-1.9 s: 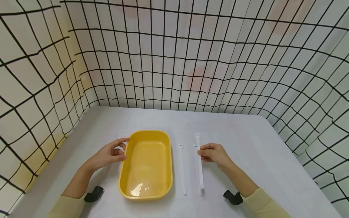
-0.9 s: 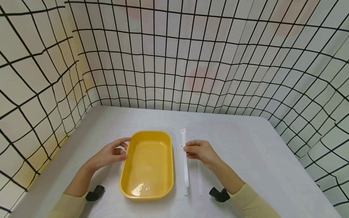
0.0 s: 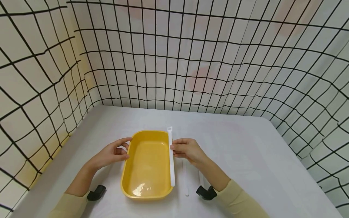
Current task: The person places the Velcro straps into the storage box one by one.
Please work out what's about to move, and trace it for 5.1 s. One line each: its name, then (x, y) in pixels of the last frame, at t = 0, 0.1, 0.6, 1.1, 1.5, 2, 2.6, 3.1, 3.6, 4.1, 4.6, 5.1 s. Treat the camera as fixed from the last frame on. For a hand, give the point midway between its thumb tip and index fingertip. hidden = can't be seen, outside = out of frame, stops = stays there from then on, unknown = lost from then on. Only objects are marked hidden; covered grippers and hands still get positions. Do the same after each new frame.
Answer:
white Velcro strap: (171, 156) (170, 156) (162, 155) (152, 155) (147, 156) (142, 161) (137, 166) (136, 168) stops
right hand: (173, 146) (172, 146) (164, 145) (155, 144) (150, 146) (146, 150) (141, 156) (140, 158) (140, 160) (141, 161) (141, 156) (146, 152)

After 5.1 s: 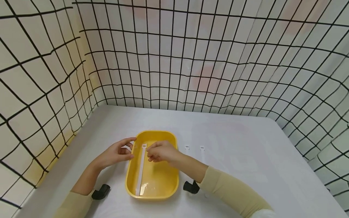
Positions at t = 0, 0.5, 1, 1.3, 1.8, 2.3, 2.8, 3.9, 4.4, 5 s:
white Velcro strap: (204, 163) (204, 163) (204, 163) (204, 163) (204, 163) (204, 163) (204, 163) (205, 170) stops
right hand: (150, 152) (162, 146) (174, 149) (180, 150) (189, 151) (197, 151) (203, 155) (206, 162) stops

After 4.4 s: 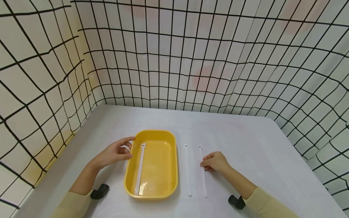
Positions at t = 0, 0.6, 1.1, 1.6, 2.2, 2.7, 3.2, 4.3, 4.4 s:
white Velcro strap: (203, 171) (203, 170) (201, 167) (196, 164) (190, 161) (183, 158) (176, 157) (159, 159) (158, 160)
right hand: (204, 163) (203, 161) (202, 158) (198, 154) (192, 151) (186, 149) (179, 148) (162, 149) (160, 149)

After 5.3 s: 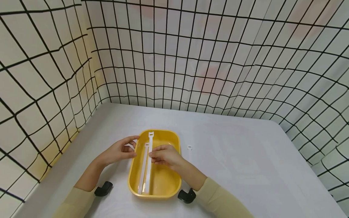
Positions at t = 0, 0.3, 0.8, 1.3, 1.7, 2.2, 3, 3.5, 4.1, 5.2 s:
right hand: (152, 153) (152, 154) (151, 157) (153, 160) (153, 163) (153, 163) (152, 158) (159, 151) (173, 151) (189, 154)

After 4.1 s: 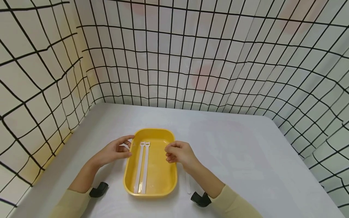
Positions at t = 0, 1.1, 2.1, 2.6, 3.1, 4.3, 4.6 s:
white Velcro strap: (188, 176) (188, 176) (188, 176) (187, 168) (187, 169) (185, 157) (185, 154)
right hand: (168, 149) (184, 152) (190, 157) (189, 161) (189, 164) (188, 152) (188, 149)

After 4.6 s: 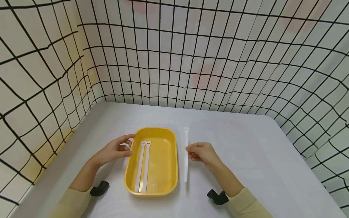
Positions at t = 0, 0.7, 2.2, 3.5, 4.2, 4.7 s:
white Velcro strap: (186, 154) (179, 153) (159, 157) (148, 160) (150, 163) (152, 166)
right hand: (189, 149) (182, 147) (162, 150) (152, 152) (154, 158) (157, 162)

